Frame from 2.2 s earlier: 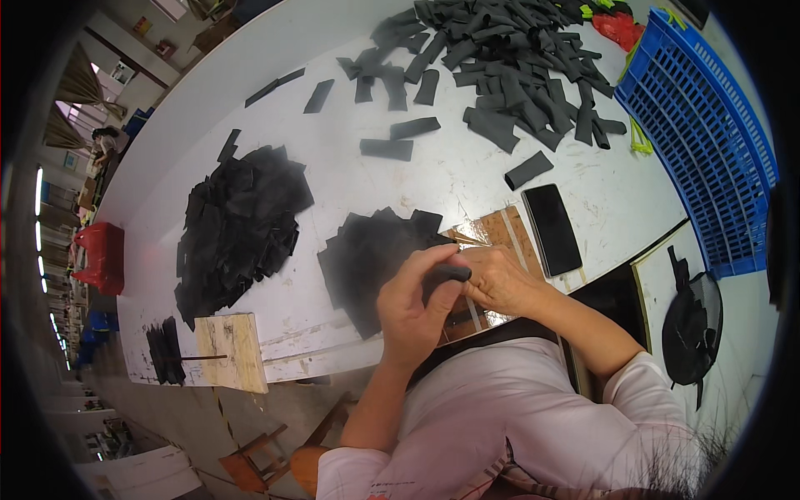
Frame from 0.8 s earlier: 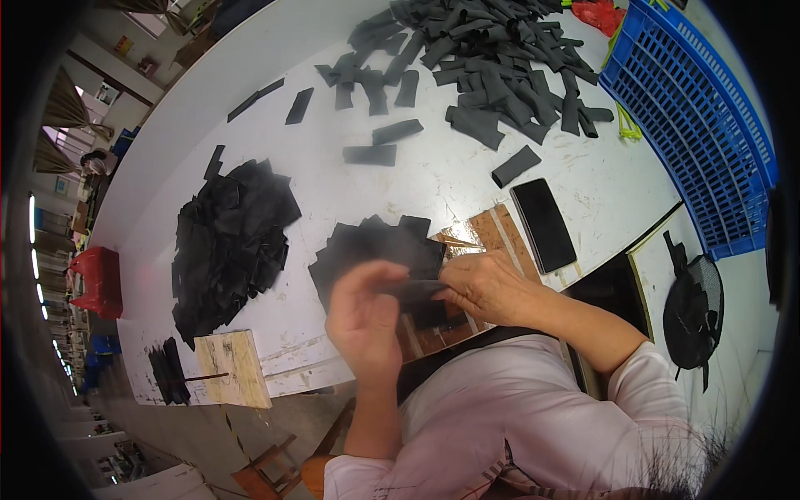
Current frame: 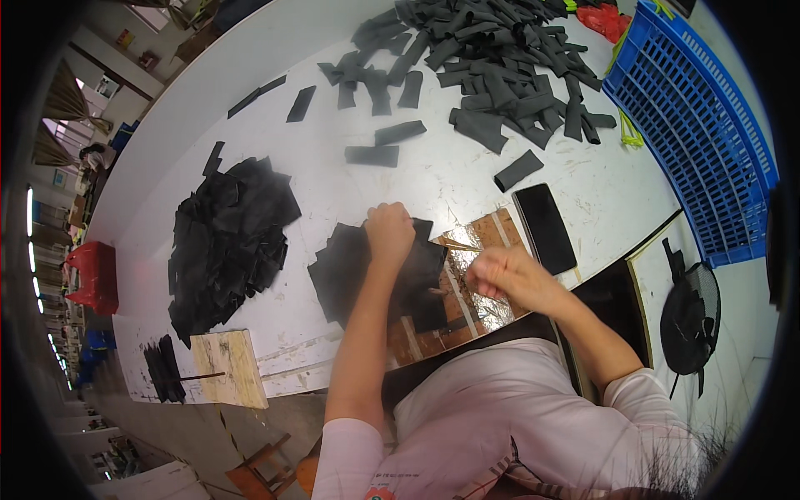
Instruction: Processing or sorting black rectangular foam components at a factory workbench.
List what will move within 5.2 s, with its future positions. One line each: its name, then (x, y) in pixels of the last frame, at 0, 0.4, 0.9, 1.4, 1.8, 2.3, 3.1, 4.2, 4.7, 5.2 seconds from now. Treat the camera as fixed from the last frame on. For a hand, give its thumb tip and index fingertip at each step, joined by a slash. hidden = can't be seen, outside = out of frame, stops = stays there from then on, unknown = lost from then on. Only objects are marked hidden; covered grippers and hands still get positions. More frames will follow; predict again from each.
black fabric sleeve: hidden hidden (445, 351) (463, 359) (459, 320) (446, 315) (445, 378) (413, 274) (438, 279) (423, 278)
left hand: (407, 219)/(400, 217) (330, 291)/(320, 287) (412, 364)/(400, 352) (422, 358)/(423, 347) (437, 343)/(432, 338) (423, 331)/(415, 316) (448, 386)/(452, 335) (395, 274)/(404, 249) (425, 286)/(419, 267) (445, 289)/(438, 271)
right hand: (478, 264)/(476, 283) (451, 362)/(450, 349) (454, 361)/(456, 348) (456, 353)/(456, 345) (448, 348)/(444, 323) (447, 323)/(449, 317) (450, 344)/(450, 347) (428, 262)/(438, 275) (441, 263)/(445, 263) (446, 297)/(462, 283)

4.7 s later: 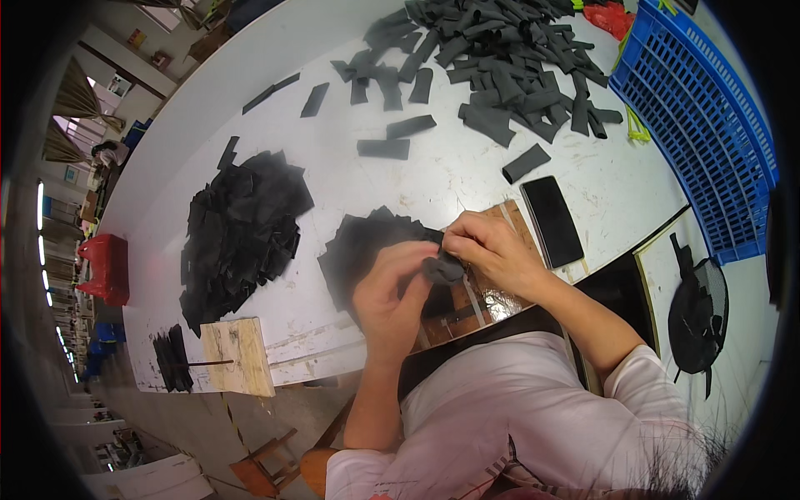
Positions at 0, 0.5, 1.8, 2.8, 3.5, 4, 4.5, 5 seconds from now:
black fabric sleeve: (442, 267) (427, 268) (420, 285) (480, 215) (514, 133) stops
black fabric sleeve: hidden hidden hidden hidden (369, 294) (425, 335) (446, 336) (452, 291)
left hand: (426, 271)/(421, 252) (446, 273)/(440, 255) (386, 278)/(391, 272) (373, 243)/(364, 238) (338, 318)/(332, 313) (376, 318)/(374, 293) (428, 330)/(431, 323) (445, 319)/(438, 312)
right hand: (444, 250)/(448, 251) (449, 284)/(465, 271) (440, 293)/(458, 281) (463, 254)/(474, 248) (401, 311)/(399, 299) (431, 325)/(435, 318) (458, 322)/(451, 311) (460, 316)/(454, 306)

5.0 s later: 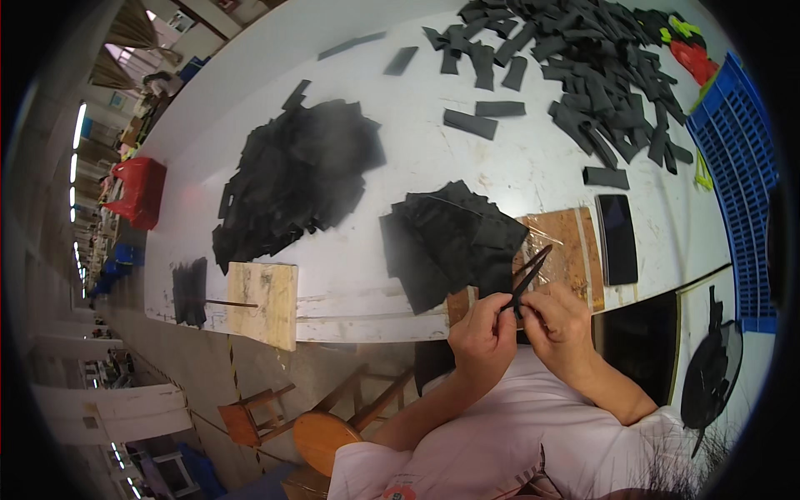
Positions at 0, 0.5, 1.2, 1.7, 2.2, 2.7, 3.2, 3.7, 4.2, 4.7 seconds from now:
black fabric sleeve: (525, 282) (523, 274) (508, 300) (516, 353) (529, 318) (518, 252) (510, 263) (516, 254) (510, 255) (531, 252)
left hand: (509, 310)/(506, 300) (508, 298)/(504, 289) (489, 301)/(497, 286) (514, 351)/(534, 308) (517, 304)/(520, 292) (498, 246)/(518, 225) (490, 251)/(504, 227) (517, 248)/(509, 224) (520, 258)/(514, 239) (543, 257)/(541, 234)
right hand: (527, 309)/(526, 298) (529, 295)/(530, 285) (522, 308)/(520, 309) (527, 326)/(524, 323) (543, 303)/(551, 294) (535, 239)/(538, 254) (522, 241)/(524, 258) (520, 242)/(523, 256) (520, 273)/(536, 267) (523, 271)/(538, 269)

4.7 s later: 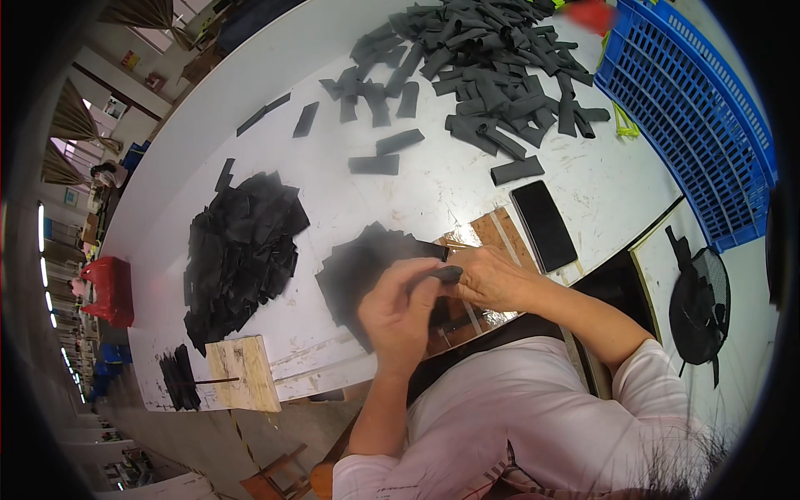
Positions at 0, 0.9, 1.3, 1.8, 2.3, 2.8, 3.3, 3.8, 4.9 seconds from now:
black fabric sleeve: hidden (424, 301) (434, 339) (421, 315) (418, 314) (419, 309) (407, 318) stops
left hand: (440, 280)/(432, 261) (439, 323)/(426, 305) (430, 348)/(434, 346) (402, 344)/(402, 337) (404, 357)/(399, 339) (406, 345)/(405, 335) (394, 348)/(390, 344) (401, 339)/(393, 333) (402, 338)/(379, 314)
right hand: (441, 293)/(459, 285) (457, 255)/(468, 264) (435, 327)/(431, 338) (419, 324)/(410, 325) (414, 323)/(411, 332) (412, 321)/(409, 331) (423, 340)/(435, 331) (421, 336)/(421, 333) (422, 326)/(429, 333)

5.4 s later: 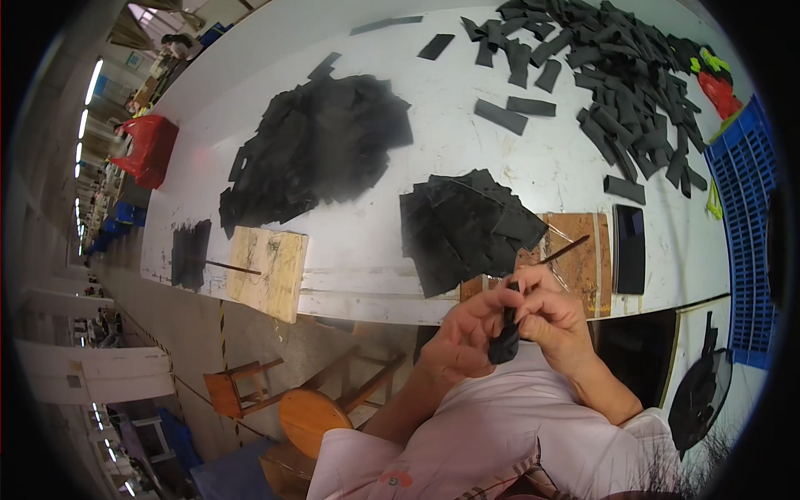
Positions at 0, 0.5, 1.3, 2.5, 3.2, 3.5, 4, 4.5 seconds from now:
black fabric sleeve: (505, 335) (520, 306) (533, 241) (535, 246) (551, 251) (523, 250) (562, 164) (581, 104)
black fabric sleeve: hidden hidden hidden hidden hidden hidden (515, 225) (505, 258)
left hand: (493, 355)/(513, 294) (500, 307)/(501, 283) (515, 227)/(535, 210) (528, 247)/(530, 238) (570, 257)/(572, 245) (515, 234)/(520, 223) (518, 234)/(512, 212) (478, 280)/(494, 274)
right hand: (519, 318)/(519, 319) (538, 305)/(539, 306) (557, 224)/(559, 241) (555, 261)/(568, 244) (549, 264)/(553, 259) (550, 263)/(563, 261) (601, 184)/(587, 204) (517, 260)/(499, 262)

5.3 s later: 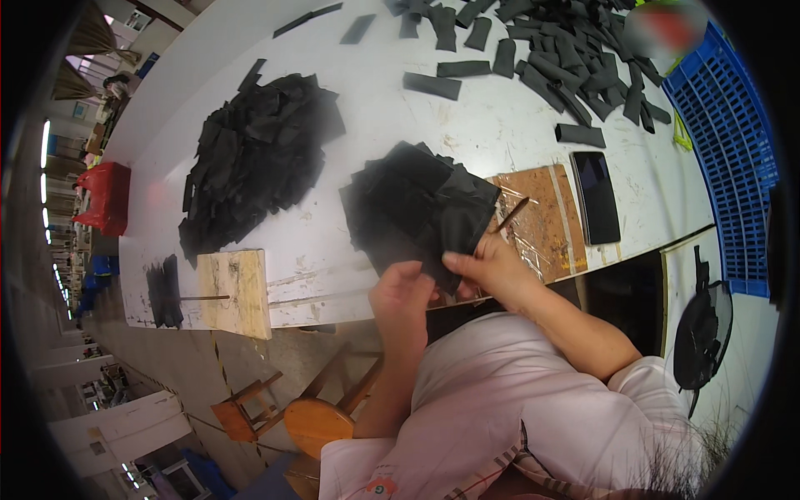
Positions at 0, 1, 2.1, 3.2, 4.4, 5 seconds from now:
black fabric sleeve: (455, 240) (434, 253) (497, 226) (486, 218) (501, 208) (507, 210)
left hand: (428, 273)/(425, 263) (422, 269)/(414, 246) (448, 187)/(497, 157) (482, 221)/(484, 207) (518, 208)/(518, 192) (503, 217)/(495, 191)
right hand: (454, 258)/(458, 258) (446, 266)/(451, 274) (521, 183)/(529, 211) (506, 237)/(517, 225) (511, 227)/(518, 224) (511, 233)/(526, 229)

